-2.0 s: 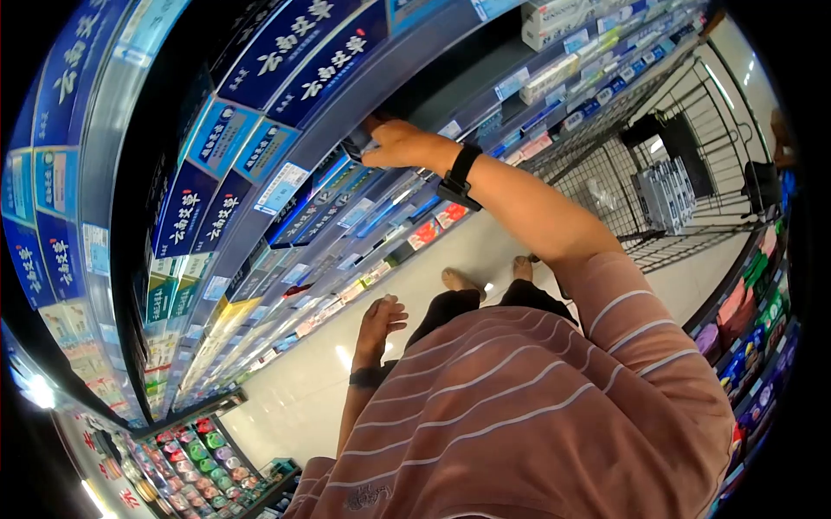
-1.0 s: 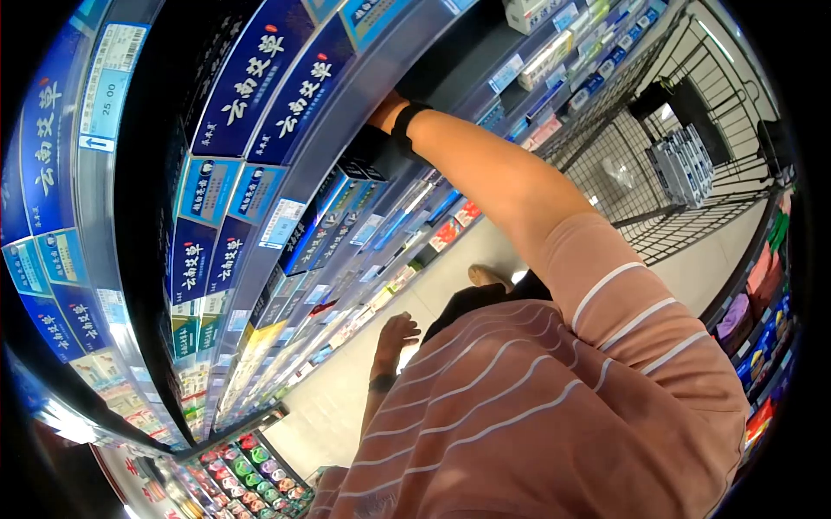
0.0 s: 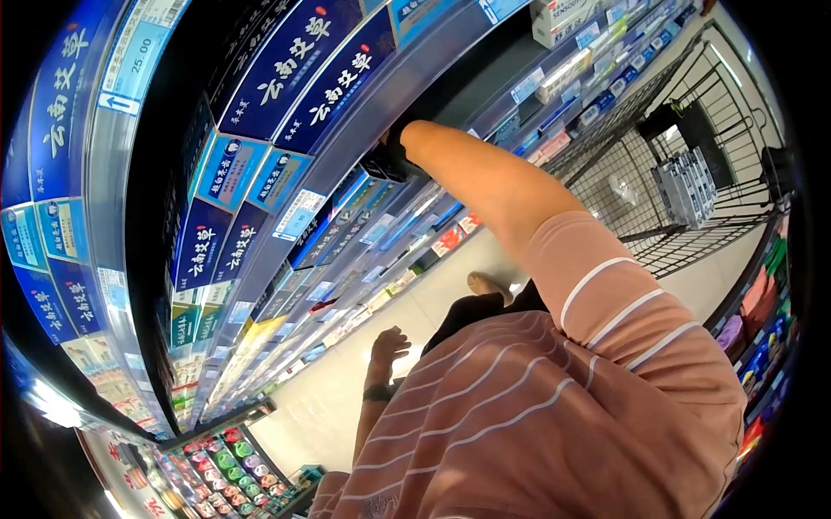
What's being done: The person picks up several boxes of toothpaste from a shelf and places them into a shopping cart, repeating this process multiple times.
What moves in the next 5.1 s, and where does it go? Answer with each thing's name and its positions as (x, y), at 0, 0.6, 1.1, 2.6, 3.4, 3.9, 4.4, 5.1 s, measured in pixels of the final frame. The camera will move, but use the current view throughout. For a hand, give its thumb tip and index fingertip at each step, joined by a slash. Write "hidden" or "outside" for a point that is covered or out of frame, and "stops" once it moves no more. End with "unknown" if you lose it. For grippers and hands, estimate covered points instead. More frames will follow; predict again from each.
white and blue Sensodyne toothpaste box: hidden hidden (366, 146) (377, 144) (382, 143) (395, 153) (384, 153) (496, 195)
left hand: (395, 330)/(401, 332) (414, 334)/(419, 335) (417, 327)/(421, 327) (444, 362)/(450, 369) (452, 357)/(457, 362) (440, 343)/(441, 346) (444, 300)/(446, 296) (461, 232)/(473, 219)
right hand: (346, 110)/(346, 94) (372, 156)/(378, 138) (373, 150)/(369, 135) (391, 174)/(387, 154) (396, 173)/(395, 151) (422, 135)/(414, 124) (390, 181)/(390, 148) (552, 234)/(537, 206)

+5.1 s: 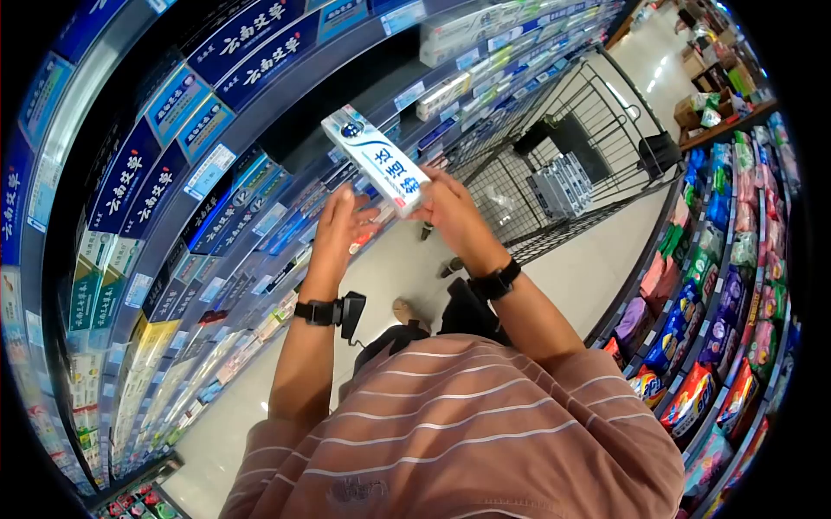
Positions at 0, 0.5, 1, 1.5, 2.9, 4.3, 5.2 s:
white and blue Sensodyne toothpaste box: (377, 160) (505, 161) (591, 187) (602, 217) (614, 160) (617, 141) (562, 93)
metal wire shopping cart: (539, 175) (539, 175) (539, 175) (528, 183) (577, 143) (584, 115) (603, 104)
left hand: (346, 191)/(357, 188) (494, 154)/(498, 156) (499, 212)/(471, 201) (466, 265)/(453, 279) (548, 174)/(548, 191) (554, 139)/(541, 142) (548, 102)/(536, 98)
right hand: (424, 184)/(411, 171) (558, 166)/(538, 159) (604, 165)/(591, 165) (615, 197)/(604, 199) (631, 151)/(624, 149) (631, 127)/(622, 127) (586, 68)/(566, 71)

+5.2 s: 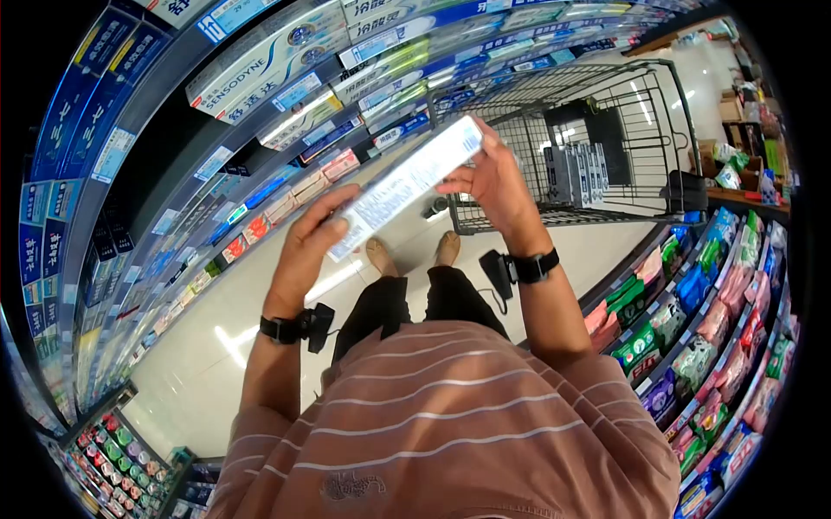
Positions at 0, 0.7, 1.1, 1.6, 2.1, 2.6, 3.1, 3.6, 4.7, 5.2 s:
white and blue Sensodyne toothpaste box: (404, 187) (338, 204) (344, 198) (472, 171) (428, 145) (334, 107) (351, 129) (428, 162) (586, 151) (591, 137)
white and blue Sensodyne toothpaste box: (266, 57) (266, 57) (266, 57) (266, 57) (278, 41) (280, 44) (338, 118) (382, 141) (532, 170) (535, 166)
white and blue Sensodyne toothpaste box: (280, 80) (280, 80) (280, 80) (280, 80) (280, 80) (280, 80) (280, 80) (291, 56) (521, 149) (524, 167)
left hand: (342, 222)/(352, 191) (267, 214)/(302, 188) (275, 214)/(305, 186) (379, 211)/(366, 163) (250, 81)/(213, 48) (243, 85)/(216, 61) (315, 130)/(311, 117) (267, 81)/(245, 59) (525, 154)/(515, 161) (532, 182)/(520, 181)
right hand: (488, 134)/(463, 120) (441, 140)/(424, 117) (444, 141)/(429, 116) (441, 119)/(410, 116) (415, 110)/(391, 112) (359, 98)/(348, 95) (394, 75)/(349, 80) (411, 109)/(387, 111) (536, 158)/(556, 156) (538, 166)/(558, 154)

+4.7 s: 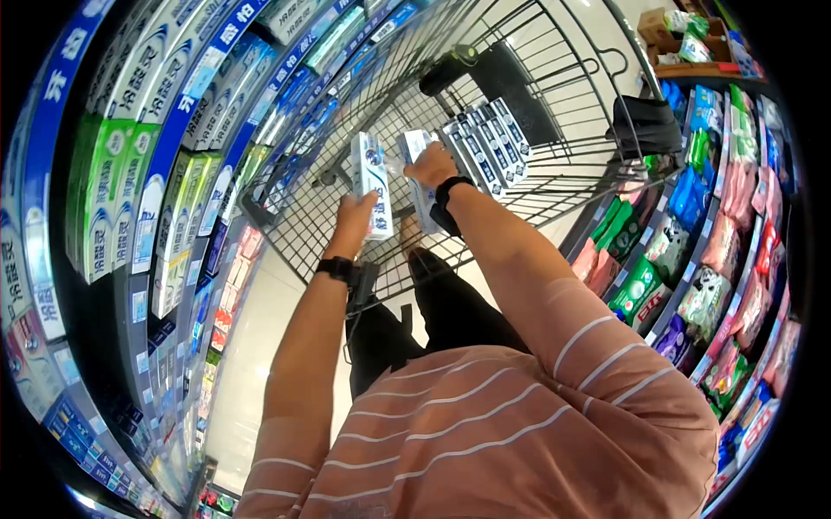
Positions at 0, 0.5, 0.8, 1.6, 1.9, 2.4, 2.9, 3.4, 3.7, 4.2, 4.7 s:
white and blue Sensodyne toothpaste box: (426, 186) (434, 161) (438, 150) stops
white and blue Sensodyne toothpaste box: (415, 179) (422, 163) (423, 157) (431, 165) (433, 166) (431, 170) (427, 163) stops
white and blue Sensodyne toothpaste box: (371, 186) (410, 172) (413, 170) (422, 175) (426, 177) (428, 183) stops
left hand: (375, 193)/(373, 200) (423, 190)/(412, 191) (432, 193)/(413, 192) (419, 144)/(399, 141) (428, 143)/(410, 132) (426, 149)/(405, 139) (418, 152)/(408, 136) (421, 157)/(414, 142) (423, 159)/(416, 146) (421, 154)/(418, 143) (432, 161)/(425, 144)
right hand: (406, 172)/(438, 149) (420, 171)/(444, 139) (424, 167)/(437, 158) (439, 193)/(441, 177) (433, 189)/(438, 184) (431, 188)/(437, 189) (425, 179)/(442, 155) (419, 177)/(430, 157) stops

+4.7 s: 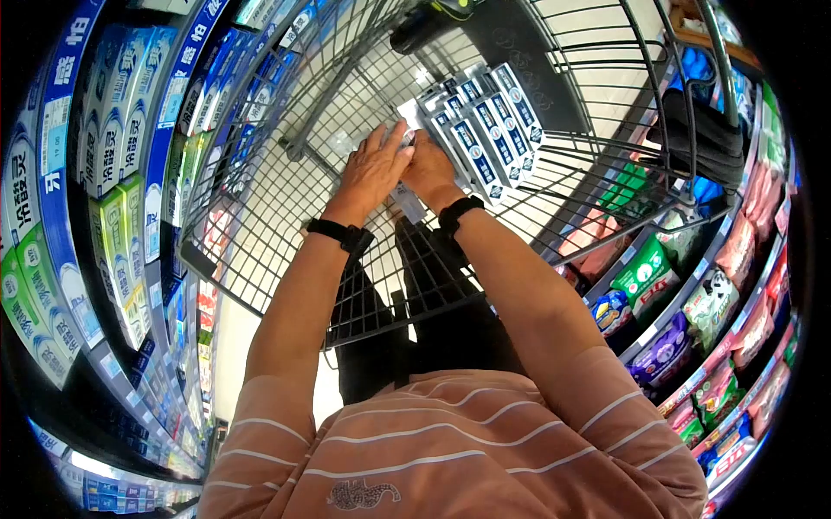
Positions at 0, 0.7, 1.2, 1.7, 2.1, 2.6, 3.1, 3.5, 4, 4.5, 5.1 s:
white and blue Sensodyne toothpaste box: (406, 143) (402, 148) (405, 152) (405, 144) (407, 144) (422, 139) (405, 173) (422, 182) stops
white and blue Sensodyne toothpaste box: (406, 201) (406, 201) (406, 201) (382, 161) (387, 173) (403, 152) (387, 196) stops
green and white toothpaste box: (25, 314) (25, 314) (25, 314) (25, 314) (25, 314) (25, 314) (25, 314) (25, 314) (31, 320) (82, 402) (162, 384)
left hand: (407, 150)/(398, 122) (385, 134)/(385, 124) (391, 115)/(386, 119) (405, 179)/(364, 166) (406, 182)/(377, 180) (443, 178)/(429, 164) (197, 269)/(187, 246) (67, 407)/(59, 411) (60, 377)/(48, 359) (88, 442)/(83, 416) (147, 428)/(148, 398)
right hand: (393, 165)/(414, 141) (399, 171)/(418, 149) (409, 167)/(423, 162) (419, 168)/(432, 160) (422, 165)/(425, 169) (442, 157)/(442, 161) (405, 220)/(398, 213) (253, 329)/(255, 304) (230, 367)/(234, 346) (180, 413)/(179, 373) (172, 417)/(158, 377)

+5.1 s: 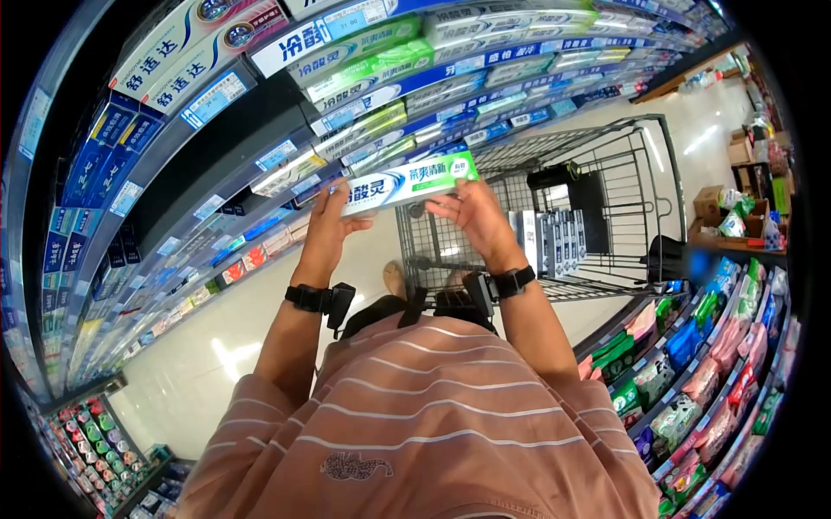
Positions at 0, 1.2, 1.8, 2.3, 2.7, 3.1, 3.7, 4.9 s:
green and white toothpaste box: (403, 183) (431, 194) (431, 192) (429, 192) (423, 197) (424, 199) (405, 193) (401, 116)
left hand: (342, 187)/(351, 184) (360, 148)/(360, 117) (358, 145)/(359, 113) (359, 145)/(362, 112) (356, 142)/(360, 112) (388, 170)/(379, 150) (350, 210)/(356, 190) (361, 154)/(357, 113)
right hand: (460, 180)/(447, 169) (489, 189)/(474, 182) (489, 184)/(473, 178) (487, 183)/(472, 181) (481, 188)/(465, 185) (485, 194)/(470, 188) (476, 182)/(457, 170) (406, 109)/(390, 109)

